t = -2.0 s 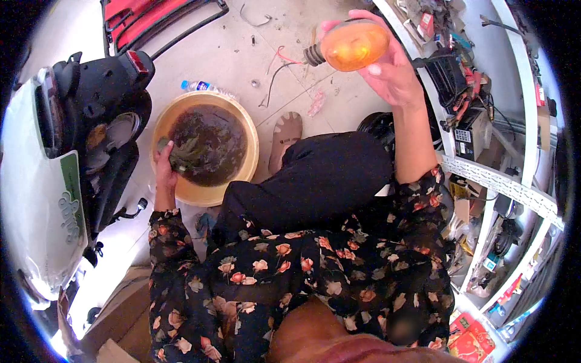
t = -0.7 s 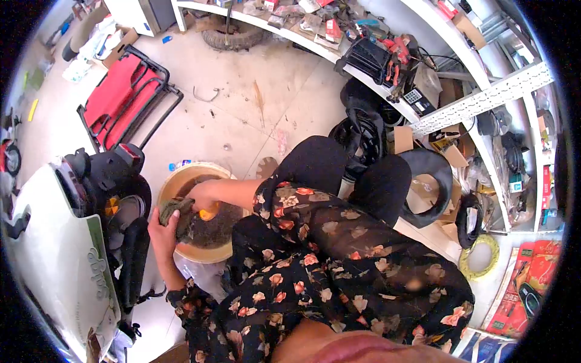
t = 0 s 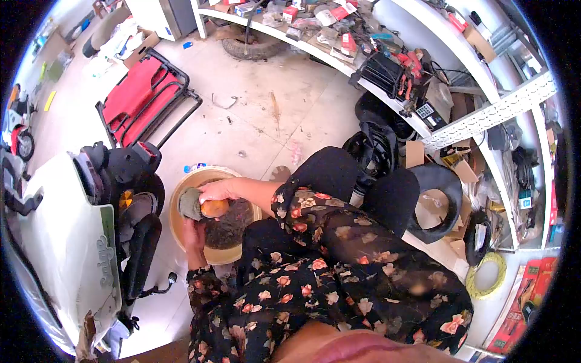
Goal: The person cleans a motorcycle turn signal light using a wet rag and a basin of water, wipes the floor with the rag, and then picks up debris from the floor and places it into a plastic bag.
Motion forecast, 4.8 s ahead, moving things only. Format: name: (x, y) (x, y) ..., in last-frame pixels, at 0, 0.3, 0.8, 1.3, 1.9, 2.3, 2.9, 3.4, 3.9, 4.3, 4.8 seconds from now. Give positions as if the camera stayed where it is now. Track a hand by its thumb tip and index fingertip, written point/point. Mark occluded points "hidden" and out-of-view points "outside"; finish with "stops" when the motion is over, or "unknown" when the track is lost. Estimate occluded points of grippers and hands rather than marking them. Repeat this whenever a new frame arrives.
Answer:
amber turn signal light with black housing and wires: (214, 208) (223, 213) (220, 213) (213, 205) (244, 134) (353, 138) hidden hidden hidden hidden hidden
olive green rag: (191, 203) (189, 208) (192, 196) (194, 197) (197, 200) (200, 213) (208, 221) (202, 204) (190, 201) (198, 206) (198, 201)
left hand: (189, 212)/(191, 202) (173, 211)/(172, 203) (181, 195)/(185, 188) (176, 189)/(181, 175) (188, 188)/(184, 184) (192, 201)/(189, 199) (198, 207)/(195, 205) (187, 192)/(186, 190) (169, 197)/(183, 190) (174, 193)/(183, 174) (203, 187)/(204, 183)
right hand: (200, 204)/(198, 206) (202, 220)/(202, 196) (200, 219)/(194, 182) (190, 206)/(197, 210) (228, 135)/(236, 131) (345, 128)/(350, 128) (366, 148)/(367, 156) (259, 160)/(243, 124) (201, 217)/(187, 178) (193, 201)/(189, 207) (204, 219)/(206, 210)

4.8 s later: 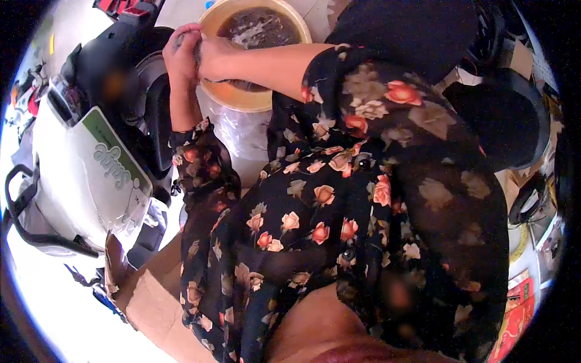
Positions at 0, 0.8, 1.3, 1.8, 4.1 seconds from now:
olive green rag: (193, 53) (180, 57) (194, 72) (212, 58) hidden
left hand: (196, 33)/(199, 27) (185, 44)/(173, 38) (157, 50)/(169, 24) (201, 37)/(205, 30) unknown
right hand: (204, 74)/(210, 58) (189, 33)/(205, 60) (187, 59)/(203, 36) (223, 68)/(225, 37) unknown

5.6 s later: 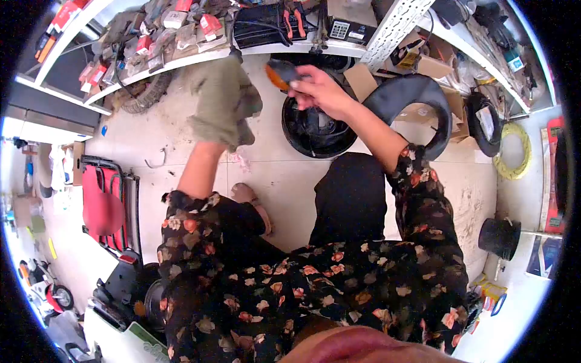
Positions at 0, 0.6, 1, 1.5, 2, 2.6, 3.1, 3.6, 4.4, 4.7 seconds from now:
amber turn signal light with black housing and wires: (282, 74) (219, 111) (229, 109) (235, 101) (251, 94) (242, 102) (234, 106) (227, 113) (233, 118) (223, 110)
olive green rag: (224, 100) (196, 114) (208, 116) (209, 110) (214, 108) (215, 117) (212, 121) (207, 134) (211, 136) (210, 144)
left hand: (244, 109)/(238, 91) (188, 78)/(198, 75) (220, 91)/(213, 81) (225, 94)/(218, 76) (234, 91)/(223, 71) (227, 95)/(215, 75) (223, 101)/(220, 85) (231, 112)/(220, 83) (228, 103)/(227, 82) (227, 110)/(221, 89)
right hand: (294, 83)/(293, 77) (231, 133)/(216, 98) (237, 125)/(223, 94) (251, 112)/(233, 86) (238, 112)/(236, 82) (244, 120)/(229, 84) (250, 117)/(222, 96) (248, 119)/(228, 86) (240, 142)/(233, 107) (238, 129)/(236, 93)

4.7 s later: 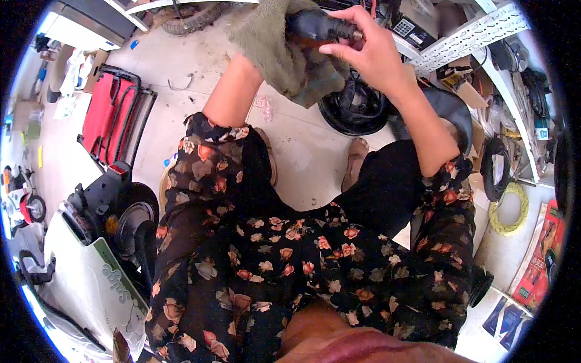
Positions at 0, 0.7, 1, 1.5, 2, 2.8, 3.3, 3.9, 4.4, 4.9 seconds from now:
amber turn signal light with black housing and wires: (315, 28) (310, 40) (323, 39) (309, 22) (300, 44) (309, 42) (310, 36) (342, 42) (304, 45) (301, 48)
olive green rag: (283, 54) (290, 63) (284, 40) (276, 48) (278, 57) (278, 54) (268, 44) (291, 50) (273, 63) (259, 51)
left hand: (318, 30)/(319, 11) (321, 31)/(327, 18) (323, 31)/(324, 14) (312, 24)/(313, 10) (289, 25)/(299, 16) (292, 19)/(301, 13) (304, 23)/(298, 12) (329, 42)/(331, 21) (306, 33)/(310, 18) (296, 10)/(312, 9)
right hand: (324, 49)/(335, 19) (309, 57)/(319, 24) (321, 50)/(328, 26) (313, 36)/(322, 24) (310, 55)/(298, 18) (307, 61)/(311, 20) (312, 58)/(310, 20) (330, 53)/(336, 21) (331, 63)/(318, 30) (342, 58)/(311, 44)

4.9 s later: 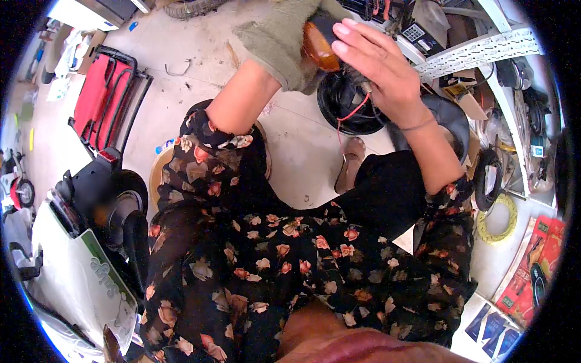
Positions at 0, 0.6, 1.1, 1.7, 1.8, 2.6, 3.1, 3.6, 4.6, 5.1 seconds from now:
amber turn signal light with black housing and wires: (325, 44) (322, 35) (343, 29) (362, 7) (354, 10) (306, 17) (331, 33) (358, 35) (385, 33) (378, 28)
olive green rag: (277, 41) (276, 39) (289, 50) (297, 47) (299, 47) (267, 43) (287, 46) (294, 53) (326, 68) (317, 64)
left hand: (323, 3)/(340, 5) (318, 10)/(333, 7) (318, 2)/(344, 3) outside/(361, 13) outside/(360, 18) (279, 12)/(303, 14) outside/(340, 12) (325, 4)/(350, 14) (362, 57)/(368, 48) (360, 49)/(359, 35)
right hand: (365, 60)/(339, 41) (353, 51)/(338, 27) (360, 53)/(363, 14) (389, 24)/(371, 18) (376, 27)/(357, 26) (331, 84)/(315, 74) (346, 25)/(337, 7) (367, 11)/outside (369, 10)/(385, 9) (356, 14)/outside

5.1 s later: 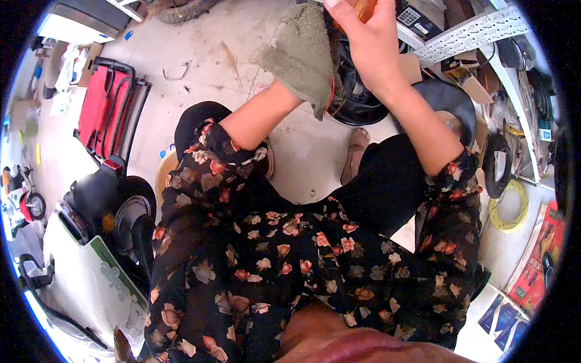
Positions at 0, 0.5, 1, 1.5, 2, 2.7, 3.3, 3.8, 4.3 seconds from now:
amber turn signal light with black housing and wires: (356, 10) (362, 6) (361, 23) (355, 22) (371, 27) (360, 27) (363, 24) (373, 13) (343, 24)
olive green rag: (300, 56) (307, 62) (312, 66) (326, 67) (314, 89) (307, 77) (307, 72) (298, 61) (275, 59)
left hand: (344, 36)/(342, 21) (340, 49)/(351, 30) (342, 62)/(354, 43) (350, 62)/(354, 41) (331, 88)/(348, 63) (336, 82)/(351, 63) (335, 80)/(348, 61) (336, 70)/(337, 47) (324, 70)/(319, 33)
right hand: outside outside outside outside outside outside outside outside (354, 0)/outside

